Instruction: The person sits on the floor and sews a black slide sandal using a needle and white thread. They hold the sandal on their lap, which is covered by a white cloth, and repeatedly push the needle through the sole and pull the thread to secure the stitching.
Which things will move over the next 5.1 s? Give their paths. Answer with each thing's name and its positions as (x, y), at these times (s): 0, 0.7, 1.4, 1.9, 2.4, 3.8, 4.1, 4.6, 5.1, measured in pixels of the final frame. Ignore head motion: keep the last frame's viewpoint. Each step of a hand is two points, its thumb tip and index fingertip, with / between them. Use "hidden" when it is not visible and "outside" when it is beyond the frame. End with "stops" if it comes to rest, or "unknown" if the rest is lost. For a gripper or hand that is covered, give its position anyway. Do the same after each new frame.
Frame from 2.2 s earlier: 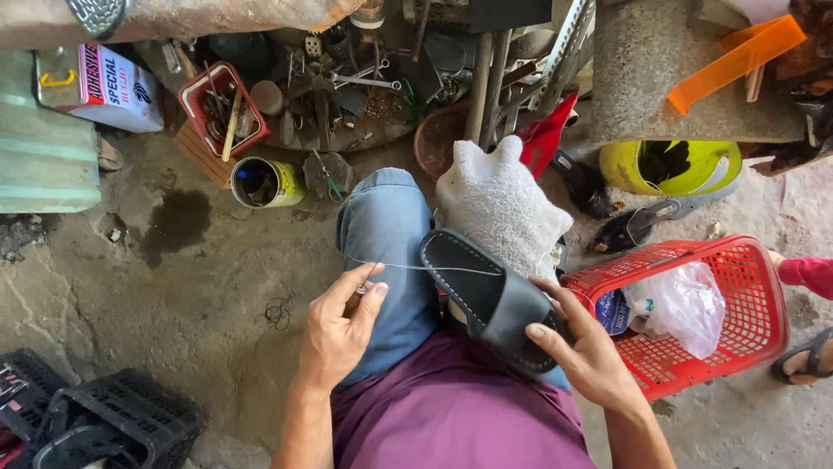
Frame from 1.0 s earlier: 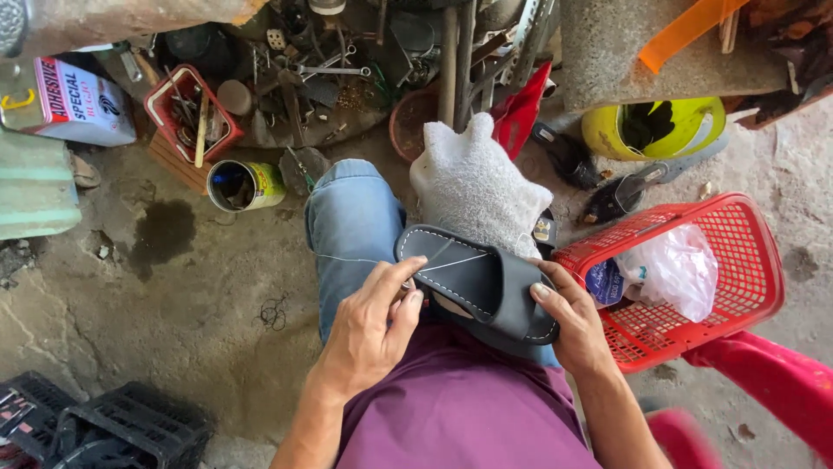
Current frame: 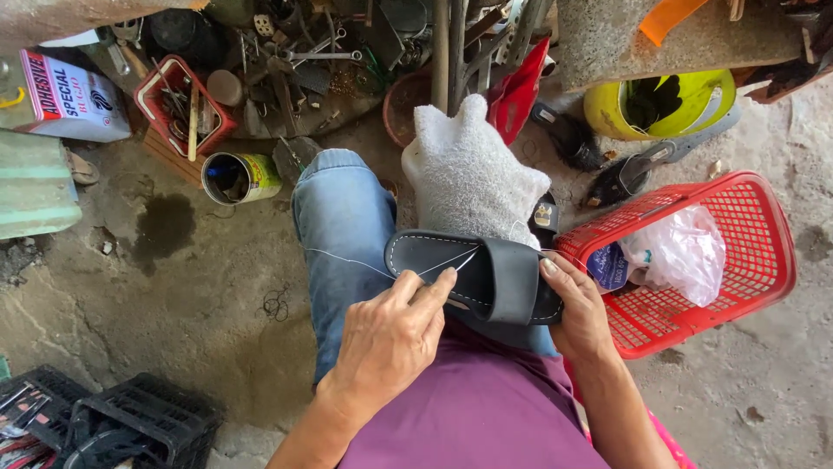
black slide sandal: (475, 278) (472, 278) (432, 295) (429, 304) (420, 307) (418, 306) (415, 298) (417, 297) (464, 284)
sewing awl needle: (456, 270) (437, 271) (402, 267) (392, 270) (392, 282) (382, 296) (348, 291) (343, 297) (358, 293)
white thread: (375, 267) (375, 267) (375, 267) (375, 267) (449, 283) (427, 280) (420, 275) (370, 282) (375, 269)
left hand: (431, 298)/(451, 271) (419, 297)/(442, 265) (395, 278)/(410, 272) (394, 280)/(401, 271) (383, 294)/(397, 283) (399, 312)/(368, 307) (379, 310)/(329, 311) (367, 304)/(327, 321) (374, 292)/(376, 300)
right hand: (543, 263)/(529, 260) (510, 314)/(509, 271) (447, 361)/(450, 298) (427, 366)/(439, 300) (456, 286)/(451, 276) (451, 297)/(437, 267) (442, 288)/(438, 260) (472, 325)/(448, 301) (518, 301)/(508, 274)

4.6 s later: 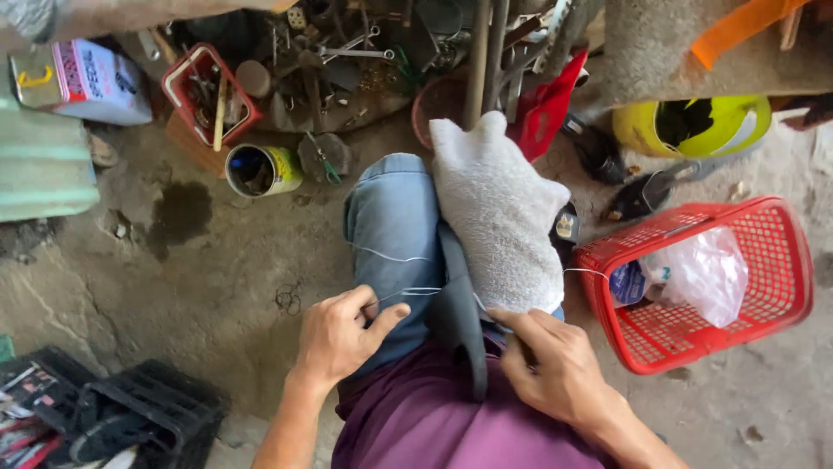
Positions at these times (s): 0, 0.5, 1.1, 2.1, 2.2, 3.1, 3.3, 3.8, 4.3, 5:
black slide sandal: (458, 307) (502, 296) (512, 301) (486, 300) (483, 303) (481, 302) (481, 304) (485, 303) (514, 289) (519, 285)
sewing awl needle: (380, 302) (403, 302) (482, 322) (300, 294) (302, 307) (450, 301) (450, 298) (456, 292) (495, 296) (514, 282)
white thread: (419, 292) (434, 269) (461, 269) (395, 285) (396, 287) (384, 287) (379, 286) (378, 288) (425, 272) (425, 272)
left hand: (405, 310)/(362, 325) (420, 302)/(420, 309) (485, 322)/(481, 318) (315, 307)/(312, 319) (317, 308)/(317, 307) (443, 297)/(467, 288) (442, 301)/(460, 285) (444, 294)/(454, 282) (467, 327)/(484, 296) (490, 308)/(509, 286)
right hand: (513, 339)/(491, 314) (560, 318)/(547, 289) (570, 318)/(547, 291) (504, 357)/(514, 314) (512, 368)/(511, 335) (514, 300)/(510, 291) (559, 301)/(556, 320) (562, 352)/(537, 312) (583, 296)/(563, 284) (586, 291)/(567, 279)

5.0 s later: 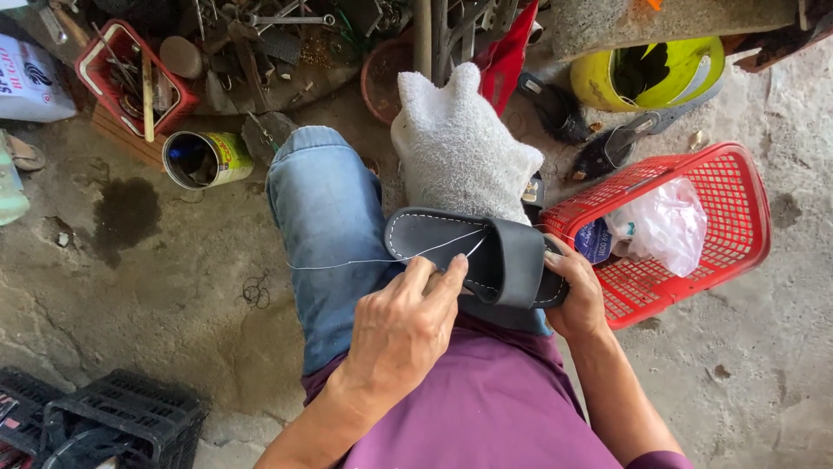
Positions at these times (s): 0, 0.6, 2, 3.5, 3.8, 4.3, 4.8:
black slide sandal: (479, 257) (464, 269) (425, 289) (413, 276) (419, 293) (430, 286) (421, 284)
sewing awl needle: (466, 255) (430, 269) hidden hidden hidden (403, 282) (373, 286)
white thread: (377, 262) (377, 262) (377, 262) (377, 262) (437, 241) (480, 253) (441, 269)
left hand: (445, 286)/(461, 261) (411, 292)/(430, 263) (389, 295)/(393, 278) (396, 266)/(398, 278) (387, 275)/(386, 286) (412, 295)/(404, 282) (405, 296)/(356, 303)
right hand: (545, 257)/(527, 246) (507, 312)/(500, 270) (417, 391)/(447, 293) (436, 356)/(435, 290) (446, 320)/(454, 292) (472, 301)/(471, 292) (456, 289)/(451, 246)

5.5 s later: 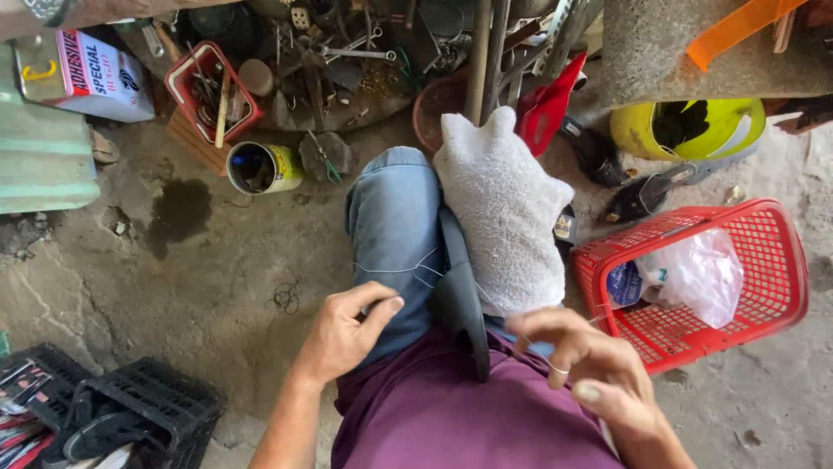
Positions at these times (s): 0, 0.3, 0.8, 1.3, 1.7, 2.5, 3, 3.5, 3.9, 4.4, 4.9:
black slide sandal: (461, 296) (468, 294) (509, 291) (491, 285) (490, 298) (506, 289) stops
sewing awl needle: (368, 309) (412, 302) (488, 279) (380, 301) (326, 310) (453, 280) (522, 291) (534, 278) (528, 283) (534, 281) (532, 278)
white thread: (416, 270) (421, 286) (428, 256) (432, 291) (399, 287) (425, 271) stops
left hand: (399, 304)/(402, 309) (419, 305)/(417, 297) (478, 272)/(484, 266) (398, 322)/(392, 317) (355, 308)/(356, 312) (430, 322)/(437, 286) (490, 318)/(513, 298) (512, 302)/(525, 281) (501, 306)/(516, 288) (508, 300)/(525, 284) (503, 301)/(523, 282)
right hand: (580, 391)/(556, 392) (477, 351)/(493, 293) (563, 317)/(548, 319) (530, 325)/(534, 333) (584, 333)/(582, 315) (578, 304)/(567, 303) (587, 283)/(575, 282) stops

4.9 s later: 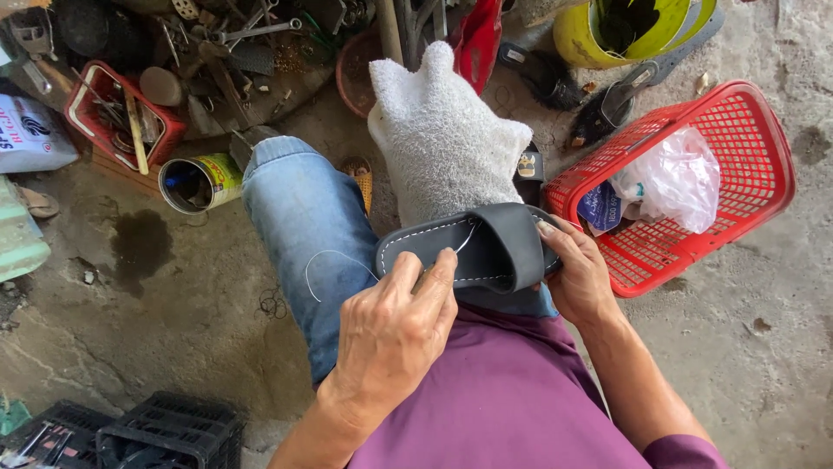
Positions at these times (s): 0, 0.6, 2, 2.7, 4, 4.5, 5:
black slide sandal: (472, 249) (423, 274) (401, 287) (404, 293) (401, 289) (393, 288) (375, 296)
sewing awl needle: (459, 248) (370, 268) (359, 275) (359, 279) (351, 277) (289, 311) (303, 311)
white thread: (341, 255) (341, 255) (341, 255) (468, 269) (413, 267) (352, 282) (336, 268)
left hand: (435, 280)/(449, 256) (365, 283)/(377, 266) (363, 283)/(368, 270) (364, 293)/(367, 277) (382, 292)/(368, 231) (312, 314)/(284, 307) (327, 301)/(312, 324)
right hand: (540, 225)/(528, 228) (452, 327)/(454, 268) (446, 337)/(417, 297) (464, 285)/(489, 287) (427, 288)/(410, 241) (429, 284)/(410, 260) (429, 394)/(417, 334)

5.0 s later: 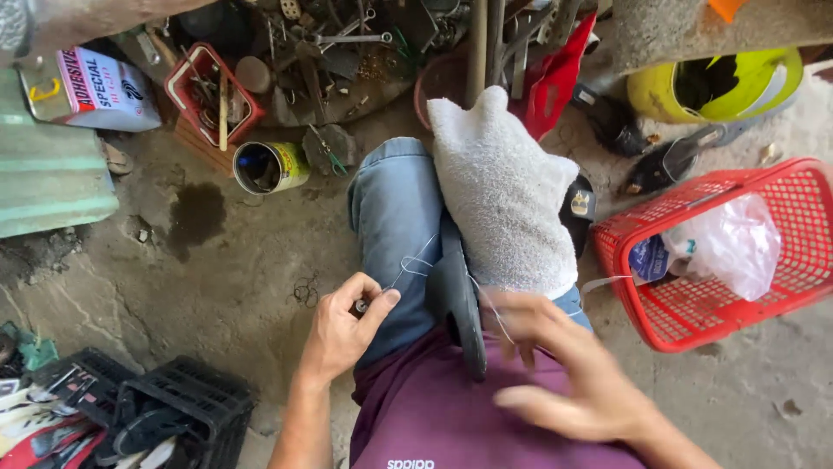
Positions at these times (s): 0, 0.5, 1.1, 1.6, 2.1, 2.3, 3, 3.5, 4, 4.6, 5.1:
black slide sandal: (457, 297) (515, 280) (507, 276) (503, 272) (510, 272) (519, 260) (487, 256) (477, 267) (512, 255) (544, 235) (558, 237)
sewing awl needle: (371, 300) (412, 300) (446, 296) (475, 293) (462, 288) (455, 284) (434, 269) (442, 265) (449, 261) (522, 252) (549, 225)
white thread: (416, 264) (444, 260) (404, 237) (476, 239) (493, 254) (438, 256) (451, 236) (611, 241) (476, 219) stops
left hand: (395, 295)/(375, 314) (442, 291)/(438, 297) (487, 275)/(487, 280) (464, 269)/(465, 265) (472, 290)/(470, 290) (369, 339)/(376, 342) (432, 261)/(439, 246) (425, 269)/(445, 255) (446, 278)/(449, 232) (482, 281)/(503, 255) (521, 247)/(545, 231)
right hand: (500, 399)/(492, 340) (595, 298)/(569, 272) (567, 275)/(555, 271) (565, 260)/(563, 276) (573, 267)/(570, 287) (581, 270)/(582, 289) (521, 286)/(543, 291) (771, 204)/(740, 247) (567, 272)/(562, 283) (615, 235)/(611, 242) (618, 232)/(609, 221)

